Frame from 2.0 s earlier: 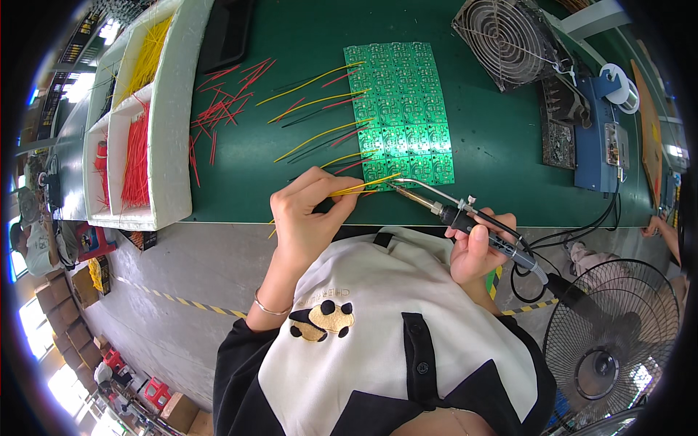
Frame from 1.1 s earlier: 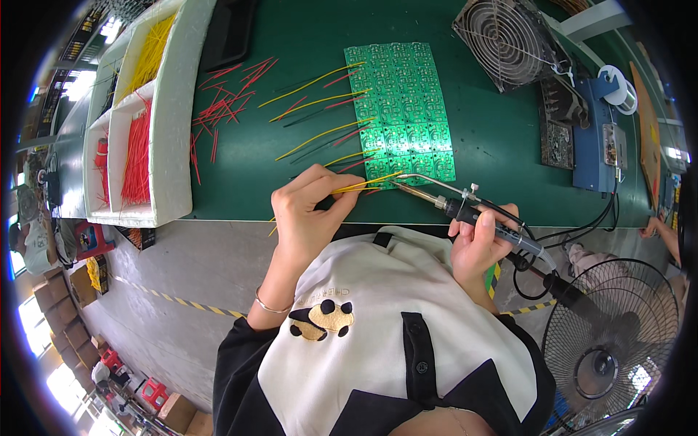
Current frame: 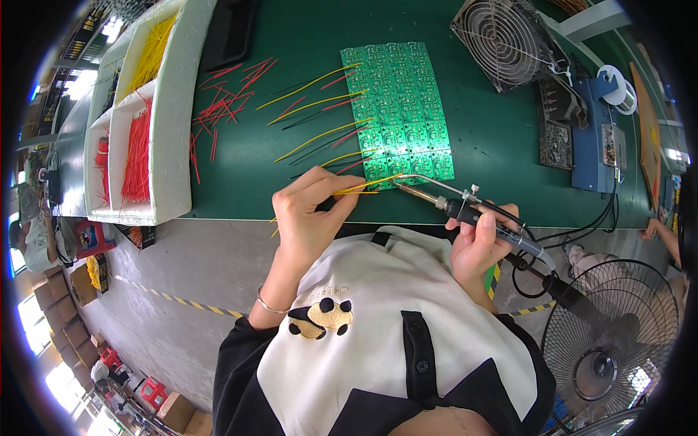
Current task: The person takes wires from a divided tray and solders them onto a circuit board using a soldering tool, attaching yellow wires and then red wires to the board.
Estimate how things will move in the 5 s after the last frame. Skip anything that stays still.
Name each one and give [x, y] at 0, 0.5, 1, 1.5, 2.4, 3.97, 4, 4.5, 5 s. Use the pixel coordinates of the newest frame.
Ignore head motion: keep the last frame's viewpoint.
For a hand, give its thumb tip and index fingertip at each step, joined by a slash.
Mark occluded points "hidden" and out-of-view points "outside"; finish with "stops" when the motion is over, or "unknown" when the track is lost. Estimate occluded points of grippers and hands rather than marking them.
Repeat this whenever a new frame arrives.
soldering iron with solder feed tube: [464, 213] [463, 212] [463, 211] [467, 210] [474, 198] [481, 192] stops
small bunch of yellow wires: [345, 191] [344, 192] [345, 191] [346, 191] [349, 177] hidden hidden hidden hidden
small bunch of red wires: hidden hidden hidden hidden hidden [138, 132] [137, 130] [79, 143] [40, 144]
left hand: [351, 190]/[357, 178] [350, 191]/[356, 177] [352, 191]/[358, 179] [354, 190]/[358, 178] [348, 181]/[352, 171] [143, 133]/[141, 138] [139, 134]/[139, 138] [82, 148]/[90, 144] [46, 155]/[60, 148]
right hand: [487, 215]/[483, 210] [488, 215]/[480, 211] [486, 214]/[482, 208] [492, 212]/[489, 209] [498, 195]/[492, 201] [507, 199]/[496, 194] [507, 200]/[496, 195] [504, 198]/[493, 193] [504, 202]/[497, 199]

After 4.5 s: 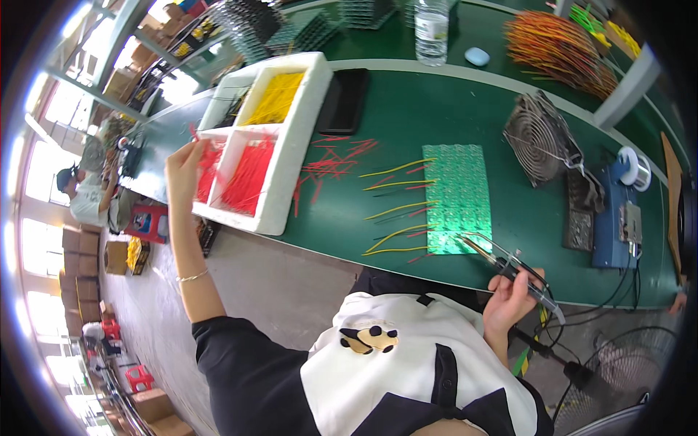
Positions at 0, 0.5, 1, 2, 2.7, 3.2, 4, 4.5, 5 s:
soldering iron with solder feed tube: [508, 269] [508, 270] [535, 264] [525, 224] [515, 221] [507, 218] stops
green circuit board panel: [458, 198] [458, 198] [461, 206] [470, 227] stops
small bunch of red wires: [197, 138] [175, 117] [435, 148] [418, 152] [424, 168] stops
left hand: [200, 144]/[206, 145] [178, 129]/[192, 132] [431, 149]/[426, 152] [427, 170]/[424, 170] [427, 185]/[426, 184] stops
right hand: [527, 272]/[520, 269] [527, 275]/[523, 273] [551, 271]/[545, 267] [546, 228]/[539, 228] [532, 223]/[528, 222] [520, 225]/[523, 222] stops

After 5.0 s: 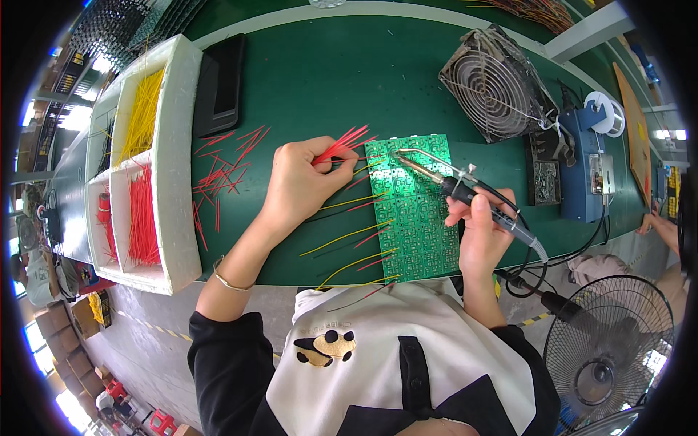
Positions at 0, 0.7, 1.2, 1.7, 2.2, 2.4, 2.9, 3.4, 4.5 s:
soldering iron with solder feed tube: [459, 191] [476, 187] [480, 189] [468, 208] [463, 213] [462, 214] [458, 218] stops
small bunch of red wires: [336, 147] [304, 113] [275, 128] [346, 180] [340, 179] [341, 182] [341, 185] [341, 185] hidden
left hand: [345, 163]/[346, 159] [309, 123]/[308, 136] [280, 139]/[275, 148] [357, 189]/[355, 183] [346, 189]/[353, 180] [347, 191]/[354, 181] [351, 191]/[347, 189] [348, 190]/[349, 188] unknown
right hand: [479, 197]/[476, 191] [496, 198]/[492, 187] [498, 200]/[494, 191] [488, 217]/[484, 208] [483, 220]/[479, 213] [482, 221]/[478, 213] [476, 221]/[473, 218] stops

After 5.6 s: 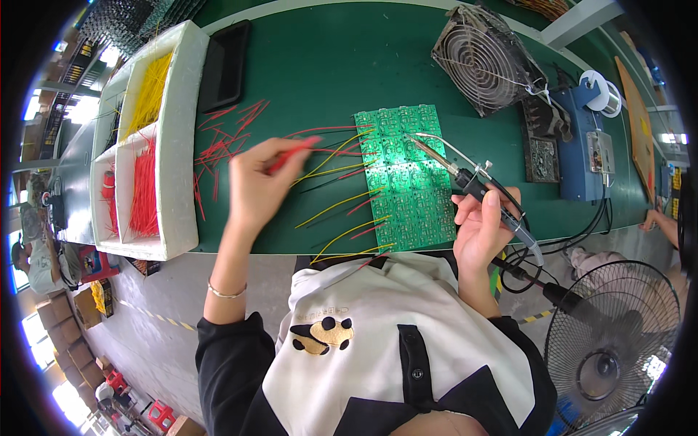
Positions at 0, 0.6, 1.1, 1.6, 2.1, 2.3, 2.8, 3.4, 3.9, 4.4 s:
soldering iron with solder feed tube: [472, 185] [461, 164] [463, 197] [460, 205] [450, 209] stops
small bunch of red wires: [290, 155] [332, 168] [348, 176] [348, 175] [349, 176] [347, 176] [351, 176] [354, 177] stops
left hand: [297, 153]/[298, 146] [348, 177]/[348, 166] [358, 181]/[355, 171] [354, 176]/[355, 168] stops
right hand: [493, 193]/[485, 189] [466, 183]/[476, 176] [474, 211]/[483, 202] [476, 218]/[479, 208] [465, 220]/[470, 210] [469, 218]/[469, 211] stops

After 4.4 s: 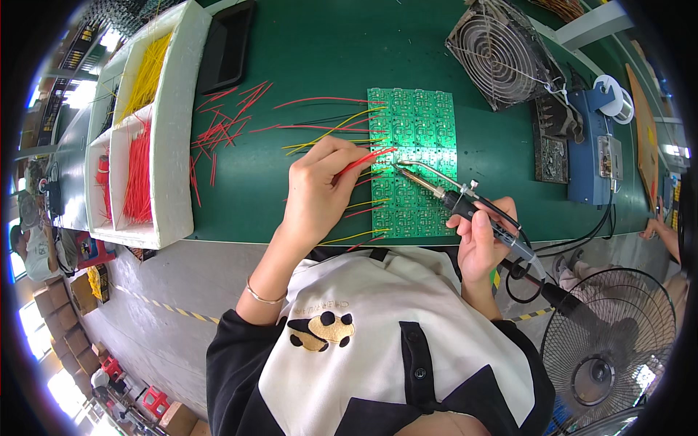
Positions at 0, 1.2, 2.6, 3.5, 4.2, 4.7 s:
small bunch of red wires: [362, 161] [364, 161] [361, 167] [362, 171] [362, 158] [393, 222]
left hand: [364, 164]/[363, 156] [363, 163]/[363, 155] [360, 167]/[365, 158] [364, 173]/[367, 160] [356, 162]/[360, 154] [374, 223]/[382, 214]

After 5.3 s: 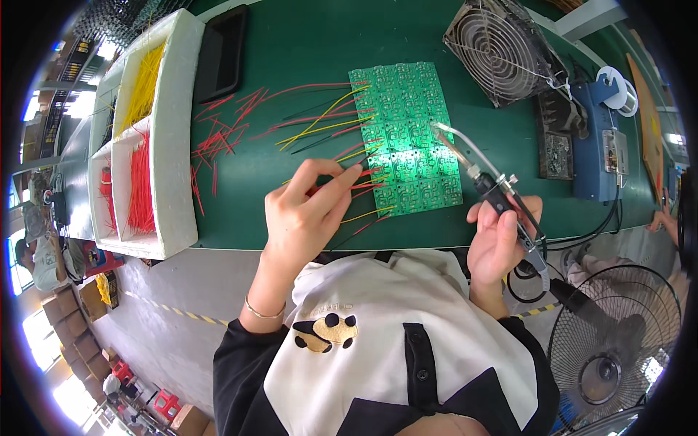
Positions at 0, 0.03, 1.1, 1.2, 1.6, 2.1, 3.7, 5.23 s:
soldering iron with solder feed tube: [491, 191] [486, 195] [463, 210] [462, 210] [462, 211] [471, 214] [466, 213] [477, 213]
right hand: [507, 211]/[508, 202] [506, 215]/[508, 206] [489, 215]/[486, 217] [486, 213]/[485, 217] [484, 215]/[485, 220] [494, 216]/[490, 220] [489, 219]/[487, 218] [502, 220]/[498, 222]

